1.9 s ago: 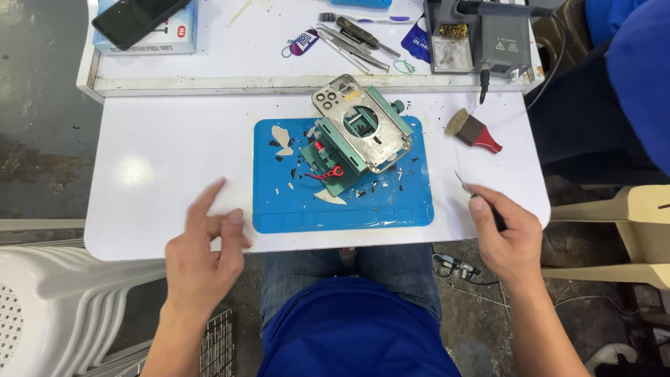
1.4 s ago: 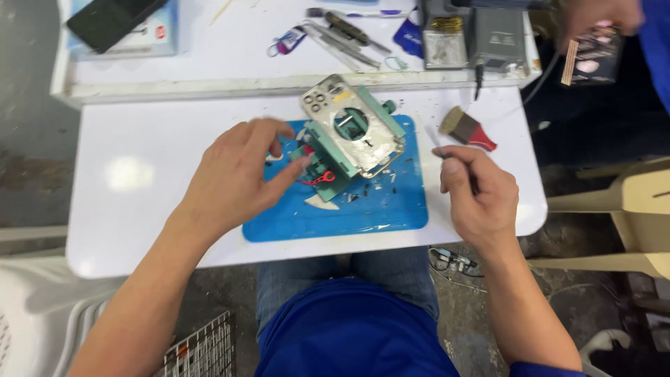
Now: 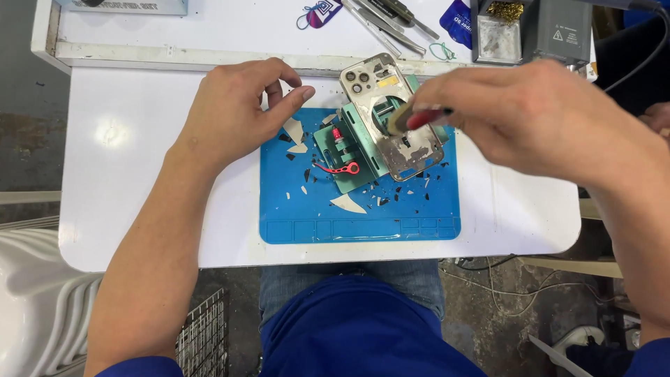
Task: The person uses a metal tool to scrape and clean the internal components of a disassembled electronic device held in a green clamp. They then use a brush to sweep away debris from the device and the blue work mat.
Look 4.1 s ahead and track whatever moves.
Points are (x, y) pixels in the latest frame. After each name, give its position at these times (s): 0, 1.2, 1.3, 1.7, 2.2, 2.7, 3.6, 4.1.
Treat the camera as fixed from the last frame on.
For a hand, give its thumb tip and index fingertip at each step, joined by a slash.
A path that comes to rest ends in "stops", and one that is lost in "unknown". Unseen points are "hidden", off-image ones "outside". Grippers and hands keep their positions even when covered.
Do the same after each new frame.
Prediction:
green clamp with silver phone frame: (385, 126) (385, 126) (385, 126) (385, 126) (385, 126) (383, 148) (374, 145) (374, 145)
red-handled brush: (415, 118) (403, 123) (400, 94) (391, 84) (537, 145) (509, 164) (512, 162) (404, 68)
metal scraper blade with dark handle: hidden hidden (426, 64) (509, 100) (587, 133) (592, 159) (540, 148) (456, 50)
left hand: (309, 92)/(295, 92) (316, 105)/(304, 97) (314, 105)/(303, 98) (312, 103)/(300, 96) (347, 158)/(374, 56) (347, 153)/(404, 91) (291, 36)/(275, 50) (292, 73)/(279, 69)
right hand: (450, 113)/(420, 113) (410, 130)/(404, 114) (408, 94)/(408, 83) (390, 88)/(397, 74) (564, 136)/(566, 129) (585, 151)/(576, 137) (491, 161)/(535, 142) (403, 41)/(414, 48)

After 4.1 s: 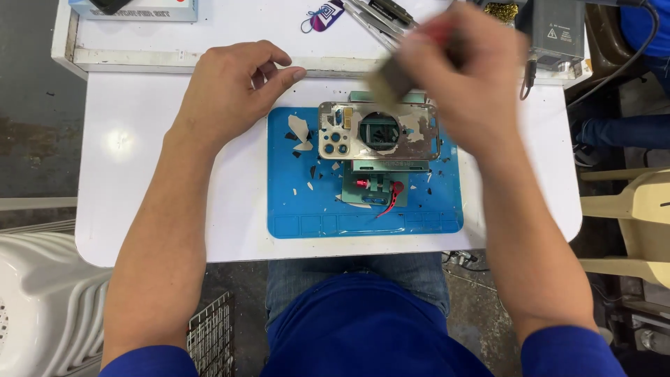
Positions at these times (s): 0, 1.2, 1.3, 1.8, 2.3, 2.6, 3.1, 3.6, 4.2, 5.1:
red-handled brush: (406, 67) (438, 97) (365, 144) (496, 178) (511, 158) (495, 162) stops
metal scraper blade with dark handle: (456, 47) (496, 80) (399, 138) (545, 176) (569, 168) (570, 182) (486, 273) (500, 283) (520, 298) (616, 299)
left hand: (300, 74)/(287, 71) (324, 103)/(340, 80) (323, 108)/(341, 96) (323, 108)/(340, 95) unknown
right hand: (406, 40)/(416, 47) (438, 75)/(445, 79) (373, 125)/(372, 133) (507, 167)/(507, 169) (527, 166)/(521, 169) (545, 172)/(551, 165) (485, 290)/(484, 287) (460, 264)/(456, 259) (537, 289)/(525, 284) (604, 280)/(587, 274)

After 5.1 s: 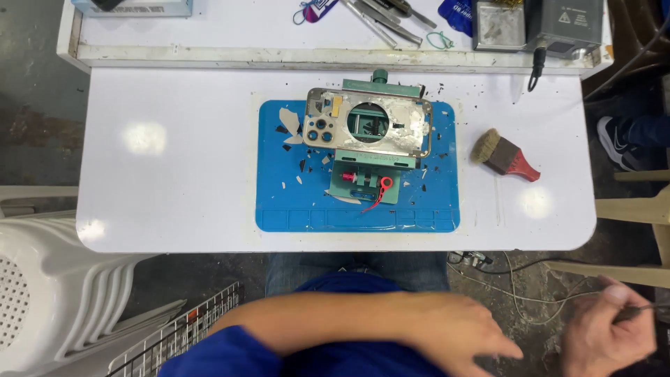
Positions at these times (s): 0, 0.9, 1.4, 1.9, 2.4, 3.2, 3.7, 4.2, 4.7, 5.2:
green clamp with silver phone frame: (367, 135) (366, 139) (382, 133) stops
metal scraper blade with dark handle: (634, 310) (382, 57) (474, 96) (405, 82) (397, 80) (415, 83) (414, 77) (401, 87) (396, 89) (393, 86)
left hand: outside/(514, 360) (315, 161)/(317, 90) (351, 163)/(330, 89) (372, 160)/(336, 80) (366, 156)/(327, 71) (291, 98)/(295, 92) (344, 139)/(323, 75) (344, 148)/(337, 86) (342, 141)/(335, 86) (344, 141)/(335, 85)
right hand: (622, 289)/(603, 282) (392, 61)/(387, 81) (466, 97)/(458, 86) (391, 86)/(387, 75) (387, 85)/(385, 74) (394, 86)/(388, 65) (393, 81)/(388, 65) (393, 92)/(393, 82) (387, 93)/(391, 87) (383, 93)/(386, 85)

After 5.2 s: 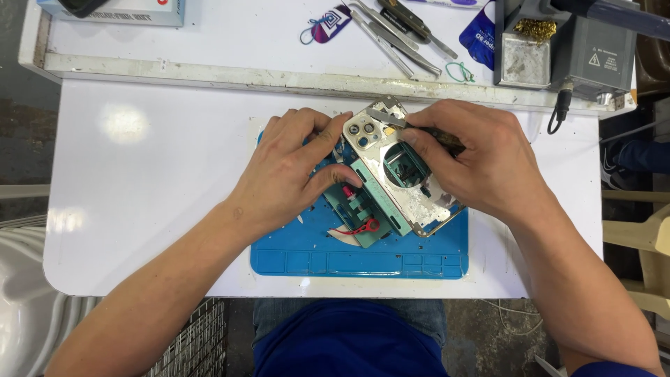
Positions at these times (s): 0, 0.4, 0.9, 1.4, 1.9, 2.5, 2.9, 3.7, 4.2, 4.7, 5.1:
green clamp with silver phone frame: (396, 175) (396, 175) (412, 177) (388, 174) stops
metal scraper blade with dark handle: (419, 130) (434, 112) (465, 119) (465, 123) (444, 122) (440, 124) (435, 117) (441, 120) (440, 125) (439, 127) (442, 117)
left hand: (358, 180)/(352, 121) (358, 185)/(350, 120) (381, 252)/(360, 150) (352, 234)/(354, 132) (351, 235)/(358, 123) (352, 231)/(359, 125) stops
right hand: (407, 137)/(410, 128) (427, 119)/(428, 115) (467, 128)/(472, 128) (453, 130)/(458, 130) (440, 125)/(442, 117) (435, 125)/(437, 126) (438, 123)/(439, 119) (437, 124)/(439, 123) (433, 127)/(440, 129) (431, 126)/(438, 142) (436, 124)/(442, 124)

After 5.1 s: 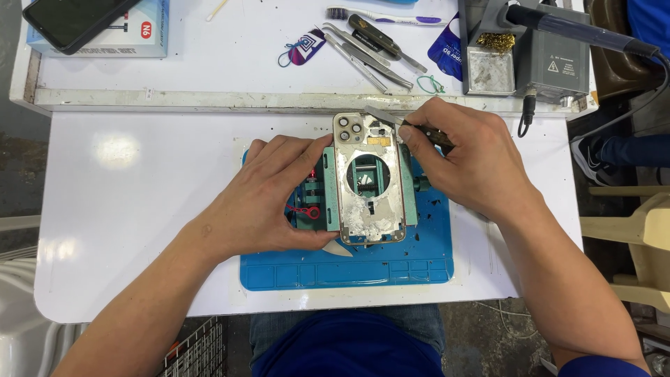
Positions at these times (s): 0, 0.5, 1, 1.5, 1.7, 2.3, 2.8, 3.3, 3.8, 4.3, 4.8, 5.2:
metal scraper blade with dark handle: (410, 125) (407, 127) (404, 127) (405, 122) (406, 123) (407, 126) (406, 123) (408, 115) (405, 127) (386, 148) (360, 140) (371, 139)
right hand: (405, 132)/(411, 132) (404, 134)/(405, 131) (398, 133)/(399, 132) (404, 131)/(406, 123) (402, 130)/(404, 125) (401, 131)/(404, 137) (399, 130)/(402, 132) (404, 127)/(407, 120) (405, 135)/(406, 126) (393, 153)/(392, 140) (371, 147)/(358, 127) (384, 152)/(378, 139)

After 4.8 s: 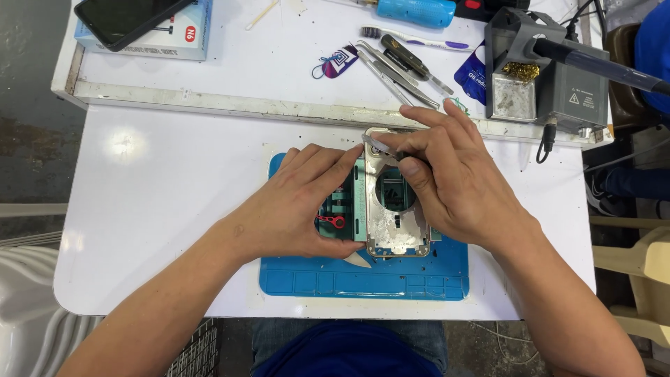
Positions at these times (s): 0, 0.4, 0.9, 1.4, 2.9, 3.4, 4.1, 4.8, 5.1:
metal scraper blade with dark handle: (396, 154) (406, 154) (466, 162) (432, 167) (429, 170) (411, 166) (411, 164) (410, 171) (426, 178)
left hand: (361, 249)/(364, 149) (363, 249)/(363, 147) (364, 254)/(357, 159) (364, 249)/(363, 158) (363, 253)/(358, 162) stops
right hand: (407, 162)/(394, 141) (419, 167)/(412, 154) (463, 167)/(462, 164) (435, 173)/(437, 167) (428, 177)/(435, 182) (440, 185)/(440, 192) (428, 181)/(444, 195) (447, 193)/(426, 175) (432, 189)/(435, 187)

